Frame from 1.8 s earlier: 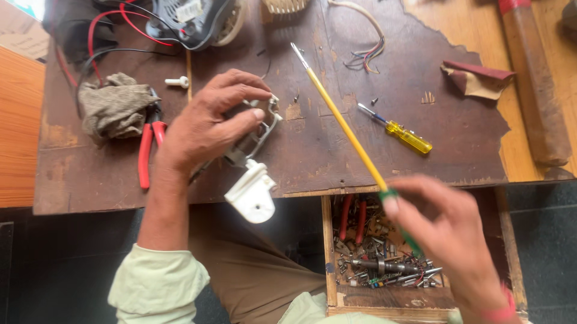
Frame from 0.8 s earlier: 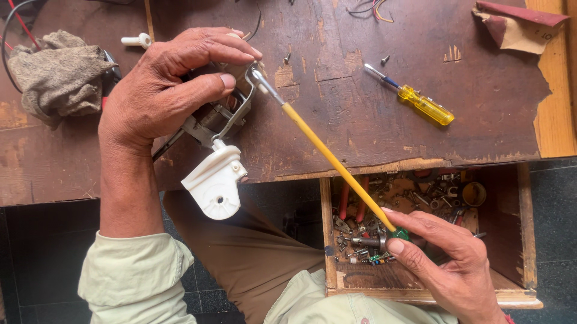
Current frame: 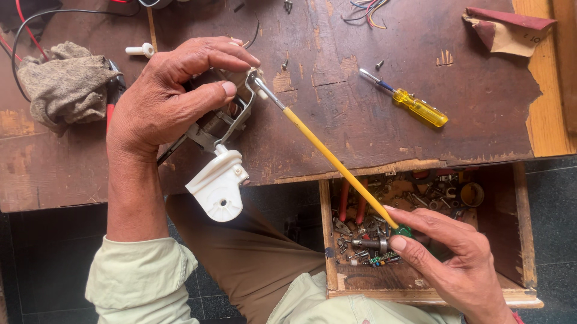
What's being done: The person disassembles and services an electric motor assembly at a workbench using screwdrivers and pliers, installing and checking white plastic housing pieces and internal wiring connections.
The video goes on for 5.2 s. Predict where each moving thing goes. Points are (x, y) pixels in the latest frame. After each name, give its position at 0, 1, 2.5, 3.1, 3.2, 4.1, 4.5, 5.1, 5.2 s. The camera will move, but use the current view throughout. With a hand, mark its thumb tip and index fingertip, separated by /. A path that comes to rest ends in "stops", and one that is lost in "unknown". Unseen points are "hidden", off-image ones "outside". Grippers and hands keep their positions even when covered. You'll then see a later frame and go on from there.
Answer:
long screwdriver with yellow shaft and green handle: (345, 174) (347, 170) (415, 103) (395, 82) (391, 81) (400, 79) (402, 78) (378, 66) (377, 64)
electric motor assembly with white plastic bracket: (215, 120) (215, 120) (235, 131) (225, 125) (223, 126) (225, 114) stops
left hand: (230, 92)/(243, 71) (228, 92)/(246, 70) (230, 84)/(240, 64) (219, 82)/(226, 57) (218, 83)/(224, 57) (224, 50)/(227, 45) (235, 52)/(229, 44) stops
right hand: (396, 245)/(392, 212) (400, 245)/(398, 213) (453, 155)/(458, 131) (427, 107)/(424, 85) (423, 98)/(422, 85) (397, 83)/(395, 70) (396, 83)/(401, 72) (325, 65)/(326, 59) (287, 62)/(282, 53)

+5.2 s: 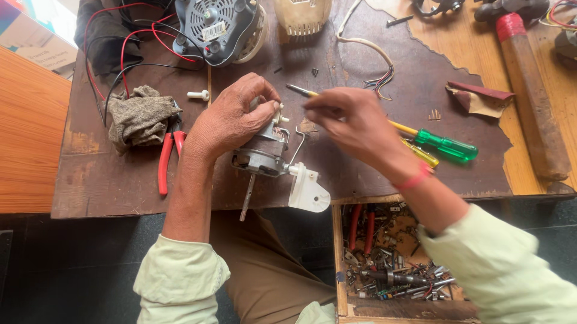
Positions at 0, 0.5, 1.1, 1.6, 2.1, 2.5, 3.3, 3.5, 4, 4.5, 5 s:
left hand: (277, 107)/(272, 102) (271, 103)/(270, 99) (271, 104)/(269, 98) (269, 106)/(267, 99) (271, 106)/(269, 100) (274, 104)/(272, 99) (289, 101)/(285, 97) (290, 93)/(283, 89) (280, 90)/(275, 87) (281, 98)/(277, 94) (287, 101)/(279, 96)
right hand: (315, 116)/(311, 110) (303, 134)/(306, 127) (301, 122)/(302, 114) (288, 119)/(290, 112) (290, 115)/(293, 109) (289, 115)/(289, 105) (296, 109)/(300, 108) (299, 108)/(297, 103) (325, 165)/(309, 140) (315, 136)/(308, 127) (317, 136)/(310, 127)

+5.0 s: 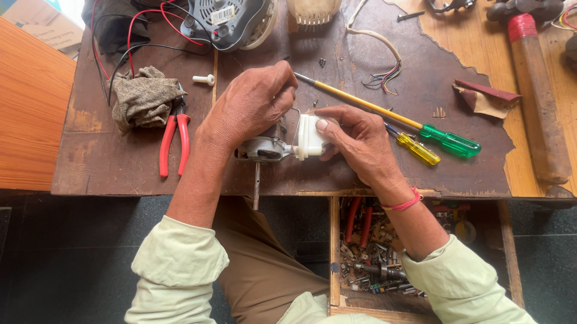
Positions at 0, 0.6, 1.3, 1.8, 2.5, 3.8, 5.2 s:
electric motor assembly with white plastic bracket: (264, 144) (262, 143) (255, 132) (250, 132) (294, 109) (226, 117) (220, 118)
left hand: (293, 87)/(285, 82) (291, 98)/(286, 97) (279, 200)/(285, 182) (229, 201)/(231, 193) (285, 119)/(279, 115) (178, 71)/(194, 60) (168, 67)/(186, 60)
right hand: (320, 124)/(315, 115) (321, 125)/(316, 117) (318, 117)/(313, 110) (317, 134)/(313, 120) (329, 150)/(320, 133) (264, 98)/(261, 94) (263, 111)/(254, 104)

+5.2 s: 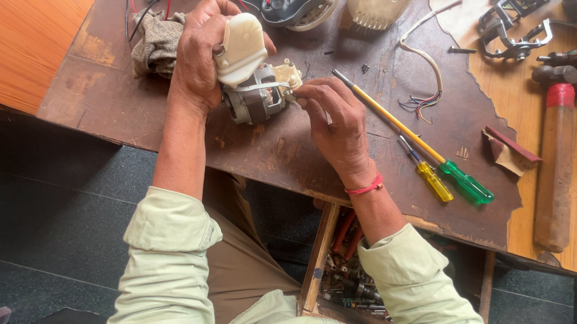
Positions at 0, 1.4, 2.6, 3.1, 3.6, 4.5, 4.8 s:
electric motor assembly with white plastic bracket: (256, 92) (250, 89) (267, 99) (276, 107) (293, 103) (287, 103) (293, 106)
left hand: (221, 20)/(240, 20) (224, 11)/(231, 9) (237, 39)/(241, 32) (252, 70)/(255, 65) (275, 62)/(280, 57) (259, 85)/(261, 86) (280, 111)/(276, 106)
right hand: (300, 98)/(296, 88) (286, 111)/(284, 92) (300, 102)/(301, 78) (304, 101)/(303, 78) (334, 98)/(335, 89) (316, 110)/(330, 87) (320, 120)/(326, 93)

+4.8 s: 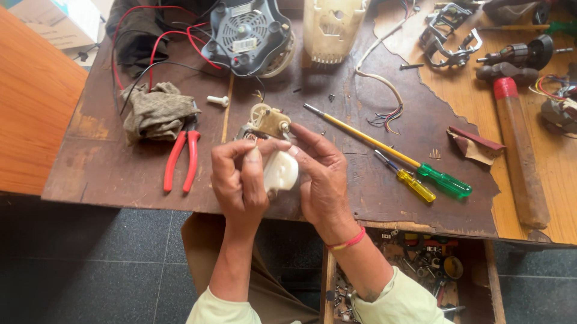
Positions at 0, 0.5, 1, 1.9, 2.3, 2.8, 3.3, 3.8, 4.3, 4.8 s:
electric motor assembly with white plastic bracket: (266, 144) (266, 145) (269, 146) (254, 142) (253, 142) (250, 140) (251, 140) (260, 136) (256, 141) (246, 136)
left hand: (254, 151)/(250, 148) (258, 156)/(252, 154) (226, 129)/(227, 130) (158, 125)/(165, 121) (161, 144)/(164, 143) (168, 142)/(171, 139) (180, 158)/(182, 156) (184, 156)/(185, 155) (184, 150)/(182, 150) (161, 130)/(165, 131)
right hand: (293, 151)/(294, 126) (294, 146)/(297, 126) (292, 140)/(301, 118) (269, 110)/(277, 90) (256, 110)/(263, 85) (253, 110)/(264, 91) (254, 107)/(266, 94) (291, 100)/(295, 91) (268, 107)/(260, 100) (275, 104)/(265, 95)

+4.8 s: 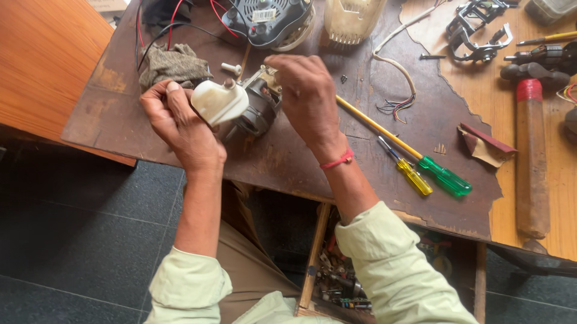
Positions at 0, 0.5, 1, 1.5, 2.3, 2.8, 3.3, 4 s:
electric motor assembly with white plastic bracket: (252, 103) (251, 111) (251, 111) (251, 111) (241, 110) (234, 111) (258, 103) (273, 76)
left hand: (173, 84)/(177, 87) (140, 93)/(147, 93) (306, 242)/(308, 236) (324, 252)/(331, 254) (211, 117)/(184, 95) (228, 137)/(176, 94) (242, 131)/(248, 117) (242, 112)/(232, 33)
right hand: (282, 72)/(272, 62) (297, 213)/(284, 205) (343, 280)/(327, 266) (340, 258)/(330, 248) (342, 149)/(340, 146) (345, 146)/(339, 138) (301, 91)/(288, 94) (296, 98)/(300, 53)

